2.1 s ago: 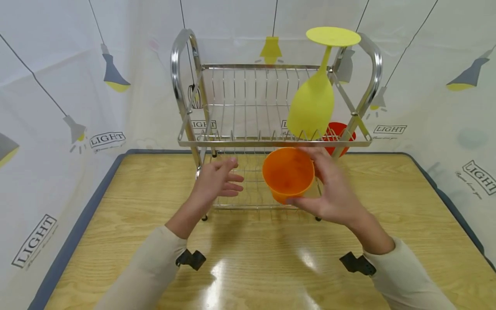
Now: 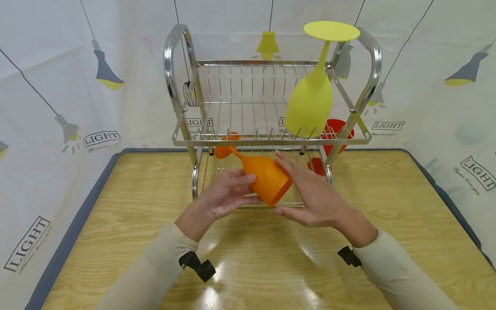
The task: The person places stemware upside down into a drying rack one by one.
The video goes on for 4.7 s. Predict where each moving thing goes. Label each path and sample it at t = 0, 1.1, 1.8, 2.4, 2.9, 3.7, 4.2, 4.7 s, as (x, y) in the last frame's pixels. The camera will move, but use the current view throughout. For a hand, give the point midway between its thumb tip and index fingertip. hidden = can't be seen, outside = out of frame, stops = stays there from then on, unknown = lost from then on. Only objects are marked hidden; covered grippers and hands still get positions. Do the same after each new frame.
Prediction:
orange plastic goblet: (262, 175) (263, 178) (279, 185) (282, 188) (285, 189) (288, 179) (287, 175) (286, 160)
left hand: (259, 173) (266, 178) (272, 178) (261, 177) (243, 169) (213, 156) (198, 151) (198, 149)
right hand: (274, 182) (273, 181) (276, 180) (278, 180) (280, 186) (286, 192) (282, 186) (282, 174)

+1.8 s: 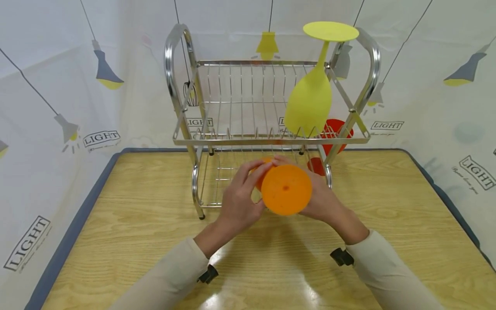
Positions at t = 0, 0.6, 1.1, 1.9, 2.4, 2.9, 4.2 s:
orange plastic goblet: (279, 184) (282, 187) (285, 188) (288, 179) (287, 174) (286, 159) (288, 86)
left hand: (271, 178) (261, 177) (243, 168) (213, 155) (198, 151) stops
right hand: (275, 180) (278, 180) (280, 186) (286, 191) (282, 185) (282, 173) (284, 86)

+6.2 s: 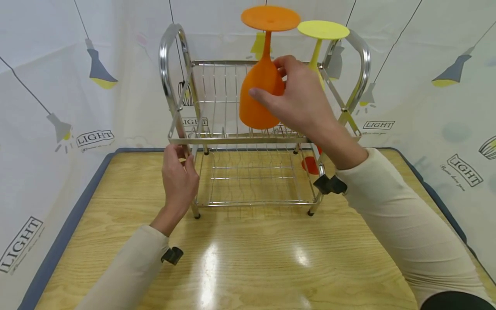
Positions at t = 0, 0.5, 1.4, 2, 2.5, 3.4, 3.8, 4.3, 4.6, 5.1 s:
right hand: (262, 83) (262, 82) (262, 90) (266, 81) (277, 81) (294, 94) (296, 113) (288, 153) (284, 172) (284, 182)

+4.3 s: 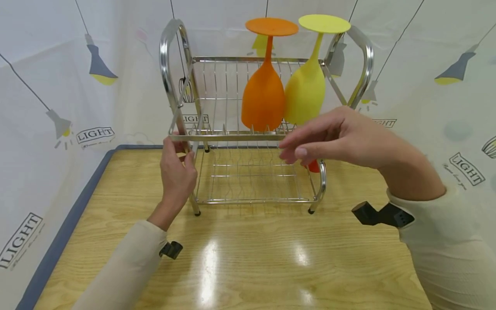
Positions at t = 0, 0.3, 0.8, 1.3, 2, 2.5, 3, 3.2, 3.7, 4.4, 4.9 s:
red plastic goblet: (315, 164) (315, 164) (315, 164) (315, 164) (315, 164) (315, 164) (315, 164) (315, 164) (315, 164) (322, 138) (322, 138)
right hand: (289, 150) (285, 170) (285, 180) (295, 180) (334, 168) (334, 149) (333, 140) (334, 137) (333, 130) (326, 130) (328, 130)

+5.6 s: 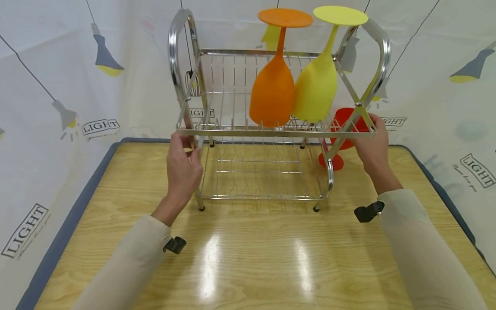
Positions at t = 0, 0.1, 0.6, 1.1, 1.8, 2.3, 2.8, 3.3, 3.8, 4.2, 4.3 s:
red plastic goblet: (346, 133) (348, 132) (357, 138) (361, 150) (368, 169) (363, 173) (349, 175) (337, 175) (324, 172) (314, 171) (311, 171)
right hand: (351, 120) (354, 120) (361, 123) (367, 129) (376, 136) (372, 149) (357, 151) (345, 152) (331, 152) (323, 152) (321, 152)

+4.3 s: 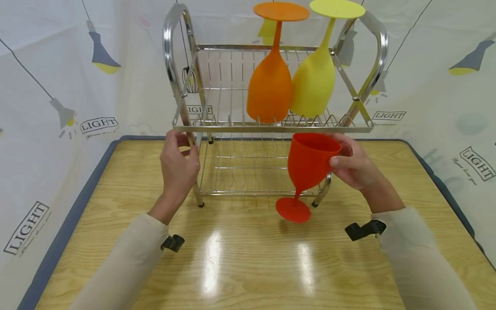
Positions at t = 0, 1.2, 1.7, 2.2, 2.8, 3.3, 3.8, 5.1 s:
red plastic goblet: (308, 167) (286, 167) (274, 165) (267, 167) (259, 173) (252, 168) (251, 166) (255, 167)
left hand: (196, 139) (223, 143) (227, 144) (235, 150) (248, 160) (246, 161) (250, 168) (259, 174)
right hand: (319, 148) (297, 155) (283, 163) (270, 172) (269, 181) (271, 176) (273, 170) (304, 154)

